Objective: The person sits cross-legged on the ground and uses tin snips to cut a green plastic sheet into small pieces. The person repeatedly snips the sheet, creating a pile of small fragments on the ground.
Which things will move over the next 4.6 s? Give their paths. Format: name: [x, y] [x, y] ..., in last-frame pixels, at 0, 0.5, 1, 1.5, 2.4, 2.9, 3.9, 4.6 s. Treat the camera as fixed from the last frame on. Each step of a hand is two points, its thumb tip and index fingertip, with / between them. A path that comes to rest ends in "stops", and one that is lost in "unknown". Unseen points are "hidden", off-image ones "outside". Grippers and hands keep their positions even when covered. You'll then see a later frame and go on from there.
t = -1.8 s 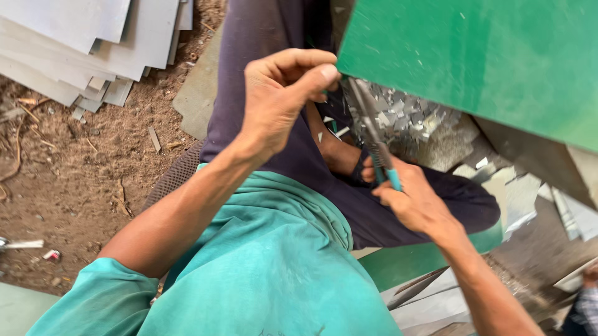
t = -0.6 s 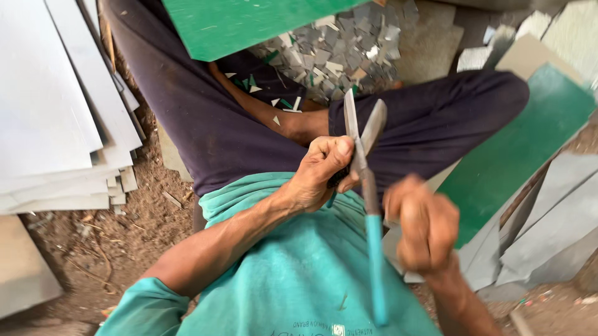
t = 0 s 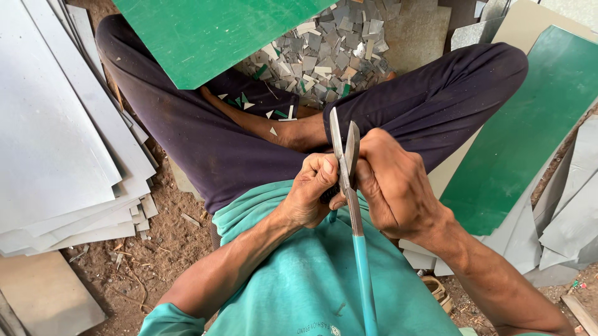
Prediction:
tin snips with teal handles: [349, 191] [344, 155] [351, 156] [376, 132] [317, 122] [349, 139] [340, 160] [309, 113]
green sheet with beige back: [215, 28] [215, 28] outside outside [326, 28] [315, 58] [275, 52] [292, 26]
left hand: [326, 161]/[345, 182] [313, 131]/[343, 139] outside/[106, 3] [288, 44]/[304, 71] [231, 69]/[239, 72] [272, 42]/[279, 73] [233, 64]/[224, 65] [240, 88]/[228, 57]
right hand: [356, 163]/[355, 161] [368, 209]/[326, 154] [350, 208]/[334, 186] [351, 178]/[344, 170] [329, 161]/[326, 158] [349, 192]/[339, 176] [347, 208]/[327, 179] [327, 160]/[323, 155]

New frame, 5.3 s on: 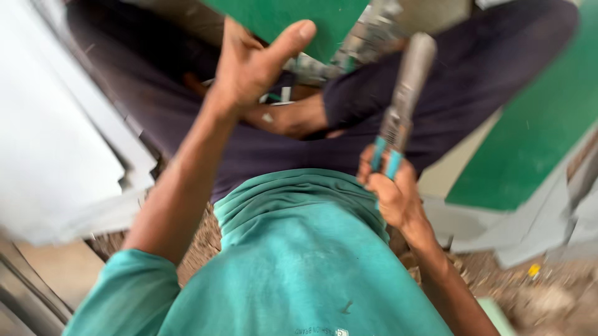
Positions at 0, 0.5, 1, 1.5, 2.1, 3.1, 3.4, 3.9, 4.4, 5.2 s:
tin snips with teal handles: [398, 117] [386, 124] [387, 111] [373, 142] [394, 151] [316, 98] [322, 114] [350, 103] [354, 105] [371, 109]
green sheet with beige back: [290, 21] [275, 11] [271, 6] [316, 25] outside outside [279, 31] [240, 52] [241, 47] [280, 34]
left hand: [311, 27]/[309, 25] [403, 46]/[404, 46] [410, 44]/[409, 47] [385, 65]/[375, 60] [271, 15]/[283, 0] [244, 14]/[246, 32] [211, 28]/[228, 64] [316, 45]/[326, 38] [293, 29]/[303, 34] [347, 39]/[352, 35]
right hand: [372, 182]/[362, 163] [356, 178]/[349, 141] [353, 161]/[347, 155] [381, 193]/[380, 188] [377, 194]/[370, 190] [324, 153]/[319, 150] [337, 162]/[331, 150] [337, 176]/[325, 134] [358, 145]/[361, 136] [347, 170]/[337, 146]

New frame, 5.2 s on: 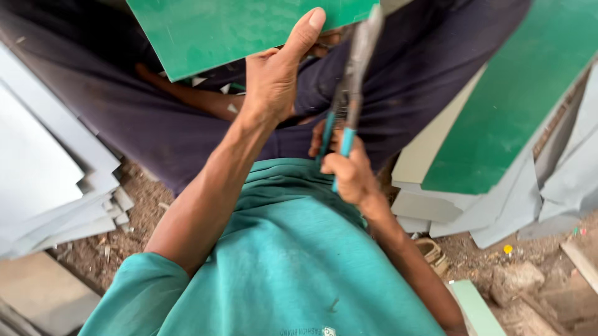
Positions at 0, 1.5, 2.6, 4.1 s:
tin snips with teal handles: [350, 98] [247, 99] [400, 137] [328, 122]
green sheet with beige back: [238, 26] outside [331, 5] outside
left hand: [310, 25]/[319, 20] [161, 94]/[119, 48] [267, 78]/[261, 48] [247, 47]/[230, 5]
right hand: [330, 164]/[318, 139] [288, 151]/[269, 135] [393, 178]/[387, 177] [351, 167]/[349, 168]

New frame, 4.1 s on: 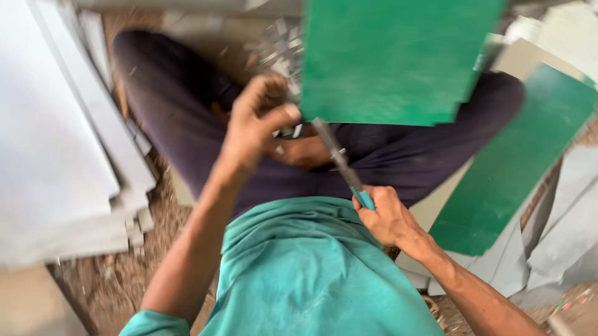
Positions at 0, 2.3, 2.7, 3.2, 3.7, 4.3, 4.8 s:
tin snips with teal handles: [344, 168] [356, 166] [326, 152] [303, 128] [331, 141] [348, 140] [356, 138]
green sheet with beige back: [397, 58] [488, 172] stops
green sheet: hidden outside outside [331, 9] [271, 67] [250, 94] [244, 88]
right hand: [362, 208]/[359, 209] [357, 212]/[349, 208] [334, 202]/[321, 188] [317, 178]/[310, 169] [342, 189]/[330, 173] [339, 199]/[328, 173] [371, 175]/[374, 171]

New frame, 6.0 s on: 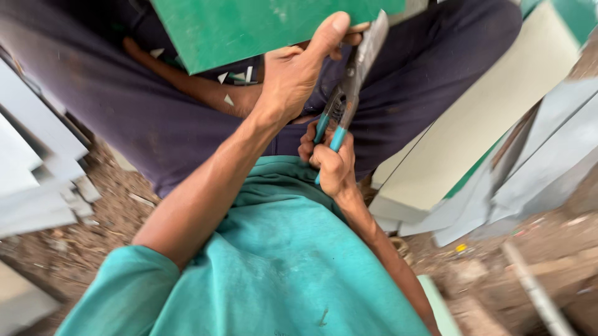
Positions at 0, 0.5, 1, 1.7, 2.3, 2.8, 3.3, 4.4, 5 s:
tin snips with teal handles: [348, 93] [281, 97] [263, 74] [321, 122] [297, 93] [340, 130] [318, 72] [375, 107] [344, 92]
green sheet: [262, 26] outside outside [304, 0] outside outside outside outside outside
left hand: [339, 24]/[351, 28] [178, 69]/[130, 15] [181, 68]/[138, 15] [162, 19]/[160, 14] [219, 36]/[202, 20] outside outside outside [262, 47]/[264, 28]
right hand: [320, 154]/[311, 141] [314, 161]/[291, 132] [302, 126]/[298, 119] [340, 176]/[325, 153] [314, 146]/[314, 146] [338, 171]/[336, 171] [340, 130]/[324, 113] [377, 148]/[370, 149] [361, 143]/[344, 127]

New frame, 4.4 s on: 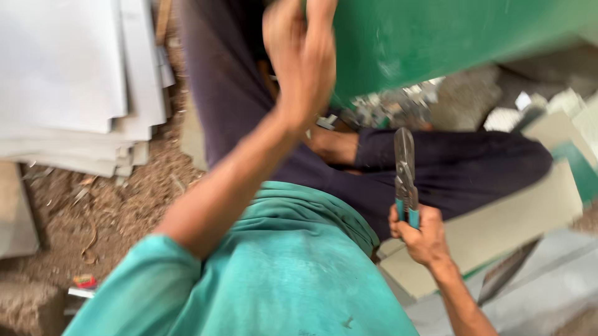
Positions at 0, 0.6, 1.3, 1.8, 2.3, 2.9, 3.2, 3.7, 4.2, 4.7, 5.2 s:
tin snips with teal handles: [406, 185] [388, 164] [395, 151] [407, 183] [414, 172] [391, 180] [378, 159] [375, 137] [398, 178] [407, 174] [417, 173]
green sheet: [439, 37] [433, 77] [430, 83] [405, 93] [369, 65] [453, 111] [406, 75] [415, 61] [415, 58] [398, 64] [389, 49]
left hand: [368, 16]/[362, 21] [351, 111]/[356, 99] [351, 98]/[348, 87] [390, 94]/[385, 103] [455, 107]/[453, 114] [436, 88]/[430, 92] [354, 96]/[353, 73] [349, 100]/[343, 48] [348, 99]/[340, 83] [458, 127]/[456, 129] [461, 136]/[459, 134]
right hand: [396, 219]/[390, 217] [389, 210]/[377, 191] [411, 193]/[405, 189] [383, 223]/[376, 201] [379, 206]/[375, 191] [367, 225]/[360, 202] [380, 223]/[363, 182] [373, 194]/[363, 179] [383, 216]/[377, 209] [370, 207]/[375, 174] [377, 200]/[374, 190]

